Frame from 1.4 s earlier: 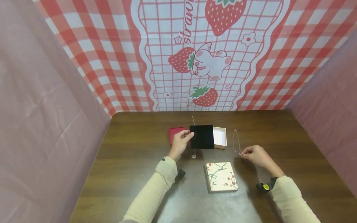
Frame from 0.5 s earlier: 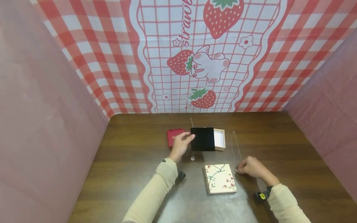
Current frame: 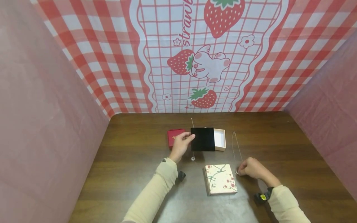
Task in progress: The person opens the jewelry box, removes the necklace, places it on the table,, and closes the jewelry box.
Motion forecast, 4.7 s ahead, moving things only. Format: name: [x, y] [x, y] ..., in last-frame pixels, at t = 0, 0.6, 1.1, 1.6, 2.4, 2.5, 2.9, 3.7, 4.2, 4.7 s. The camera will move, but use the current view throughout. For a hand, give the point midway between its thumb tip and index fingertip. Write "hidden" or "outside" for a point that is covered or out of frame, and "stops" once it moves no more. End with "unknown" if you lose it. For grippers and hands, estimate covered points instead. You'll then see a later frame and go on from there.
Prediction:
black velvet insert pad: [202, 139] [203, 140] [203, 139] [204, 139] [206, 142] [206, 142] [208, 143] [210, 143] [212, 139] [214, 137]
left hand: [197, 134] [197, 134] [198, 134] [198, 134] [201, 137] [201, 138] [202, 139] [204, 137] [206, 133] [207, 132]
right hand: [242, 174] [240, 171] [239, 160] [237, 151] [224, 145] [223, 144] [220, 143] [219, 143] [220, 140] [222, 137]

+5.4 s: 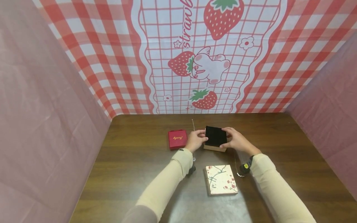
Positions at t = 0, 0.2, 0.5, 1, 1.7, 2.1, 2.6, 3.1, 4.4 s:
right hand: [224, 137] [223, 138] [223, 138] [222, 138] [222, 136] [221, 139] [221, 139] [222, 138] [220, 159]

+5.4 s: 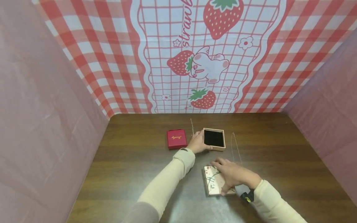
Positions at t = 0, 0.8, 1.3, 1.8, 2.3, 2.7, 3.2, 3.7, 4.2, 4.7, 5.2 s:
cream floral jewelry box lid: [220, 180] [220, 177] [221, 170] [224, 161] [225, 152] [224, 145] [221, 138] [219, 136] [216, 135] stops
right hand: [219, 177] [220, 176] [221, 170] [226, 160] [228, 150] [226, 144] [223, 138] [221, 135] [217, 134] [216, 135] [221, 130]

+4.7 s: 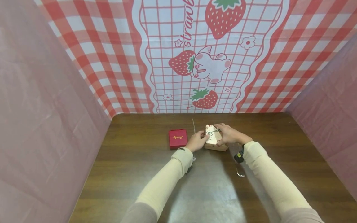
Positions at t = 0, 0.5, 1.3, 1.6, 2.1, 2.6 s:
right hand: [218, 135] [223, 130] stops

